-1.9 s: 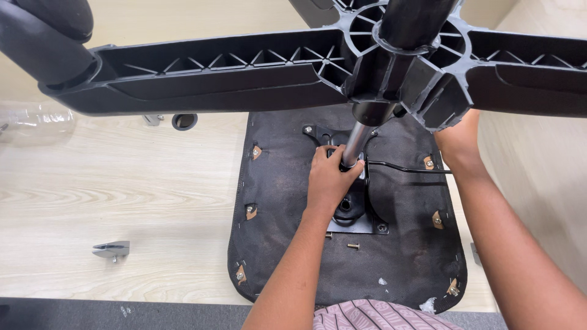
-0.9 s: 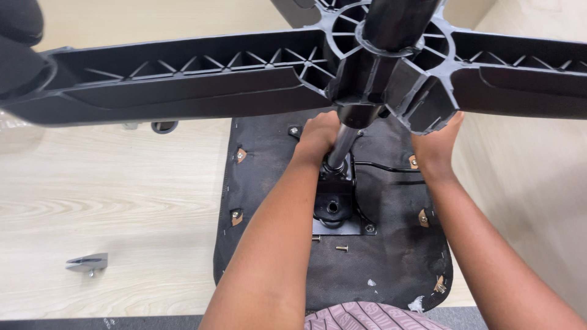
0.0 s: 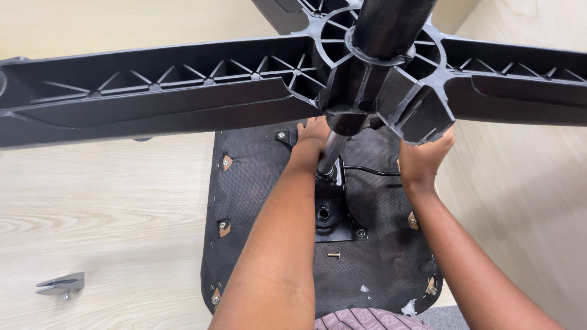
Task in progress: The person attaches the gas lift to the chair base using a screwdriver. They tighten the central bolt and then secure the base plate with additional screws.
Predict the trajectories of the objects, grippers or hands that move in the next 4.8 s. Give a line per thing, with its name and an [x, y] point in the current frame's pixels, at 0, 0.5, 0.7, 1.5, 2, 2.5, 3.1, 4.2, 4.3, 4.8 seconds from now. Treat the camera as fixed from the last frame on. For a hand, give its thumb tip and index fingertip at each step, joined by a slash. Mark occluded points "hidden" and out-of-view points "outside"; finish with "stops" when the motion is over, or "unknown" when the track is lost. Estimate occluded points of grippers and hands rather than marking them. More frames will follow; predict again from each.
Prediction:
black-handled screwdriver: [376, 123] [377, 129] [382, 138] [385, 138] [380, 130] [375, 128] [383, 130] stops
left hand: [335, 131]/[335, 123] [338, 130]/[332, 122] [338, 130]/[333, 120] [335, 116]/[329, 104] [337, 116]/[333, 109] unknown
right hand: [406, 117]/[416, 118] [398, 128]/[410, 123] [397, 141]/[409, 141] [404, 144]/[418, 139] [409, 143]/[408, 143] [408, 145]/[406, 155] [418, 139]/[423, 130] [419, 143]/[419, 137] [420, 144]/[421, 138] [406, 130]/[417, 127]

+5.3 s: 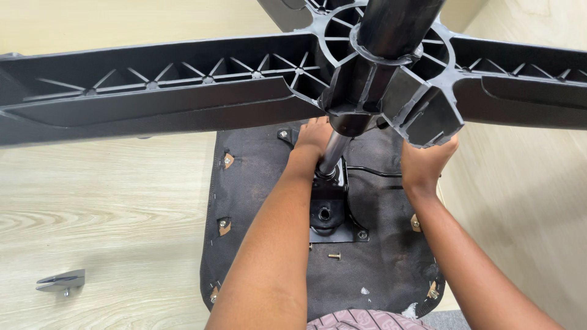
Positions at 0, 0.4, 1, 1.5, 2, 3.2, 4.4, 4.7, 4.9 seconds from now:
right hand: [405, 121]/[416, 122] [405, 121]/[415, 123] [399, 125]/[428, 119] [402, 122]/[403, 121] [420, 119]/[424, 115] [410, 116]/[413, 115] [403, 102]/[402, 100] stops

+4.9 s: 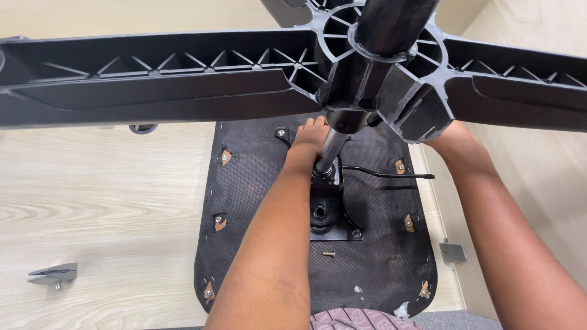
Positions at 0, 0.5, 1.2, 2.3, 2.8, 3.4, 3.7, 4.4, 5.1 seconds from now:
black-handled screwdriver: [374, 120] [380, 124] [377, 120] [380, 121] [379, 131] [374, 122] [378, 125] [385, 126] [377, 121]
left hand: [328, 141]/[334, 134] [327, 142]/[334, 132] [331, 139]/[335, 132] [324, 145]/[334, 130] [327, 141]/[333, 132] [326, 141]/[335, 133] [331, 130]/[333, 130] [340, 196]/[314, 157] [345, 205]/[307, 162]
right hand: [401, 105]/[400, 104] [409, 122]/[407, 112] [400, 114]/[403, 105] [406, 118]/[407, 117] [388, 115]/[382, 116] [395, 104]/[390, 101] [401, 115]/[399, 110] [406, 115]/[405, 116] [397, 125]/[397, 97]

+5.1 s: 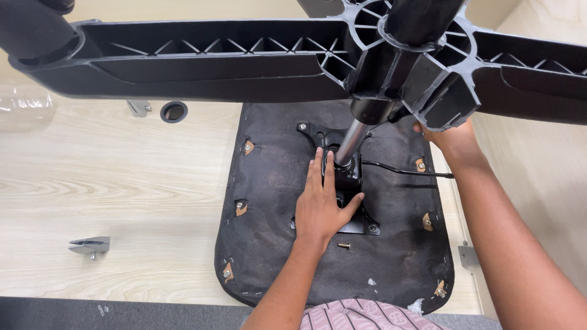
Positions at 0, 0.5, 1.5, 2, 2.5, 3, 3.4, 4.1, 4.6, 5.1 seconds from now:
right hand: [417, 120]/[418, 91] [421, 101]/[417, 95] [429, 110]/[429, 97] [424, 105]/[423, 100] [424, 105]/[426, 100] [424, 106]/[426, 103] [417, 103]/[423, 103] [411, 99]/[414, 93] [417, 104]/[416, 94] [422, 102]/[423, 88]

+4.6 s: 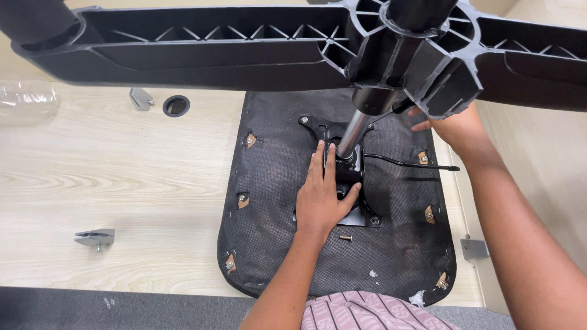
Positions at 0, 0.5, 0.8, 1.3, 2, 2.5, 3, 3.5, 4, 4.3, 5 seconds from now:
left hand: [357, 184]/[330, 144] [358, 183]/[329, 143] [358, 182]/[329, 143] [359, 183]/[330, 144] [364, 147]/[345, 136] [358, 147]/[347, 152] [354, 147]/[347, 153] [355, 145]/[347, 150] stops
right hand: [419, 96]/[419, 86] [424, 95]/[425, 80] [406, 93]/[413, 85] [403, 91]/[406, 82] [430, 65]/[431, 55] [424, 74]/[427, 62] [414, 71]/[418, 59] [419, 70]/[422, 56] [405, 83]/[407, 65] [394, 84]/[398, 62] [398, 93]/[409, 81]

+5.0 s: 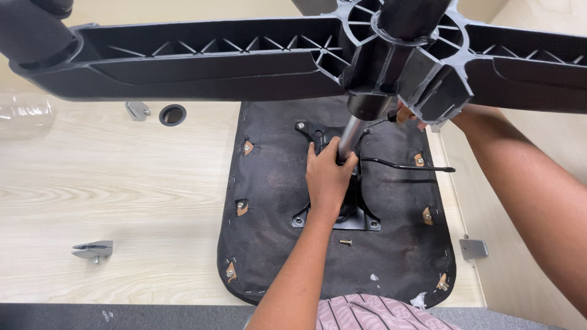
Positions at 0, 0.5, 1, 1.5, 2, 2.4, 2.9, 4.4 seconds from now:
black-handled screwdriver: [393, 116] [399, 119] [411, 131] [385, 147] [376, 145] [381, 148] stops
right hand: [391, 99]/[401, 86] [398, 129]/[409, 117] [405, 127]/[420, 136] [391, 151]/[393, 142] [370, 130]/[374, 126] [361, 129]/[363, 121] [363, 127]/[361, 113] [364, 129]/[365, 115]

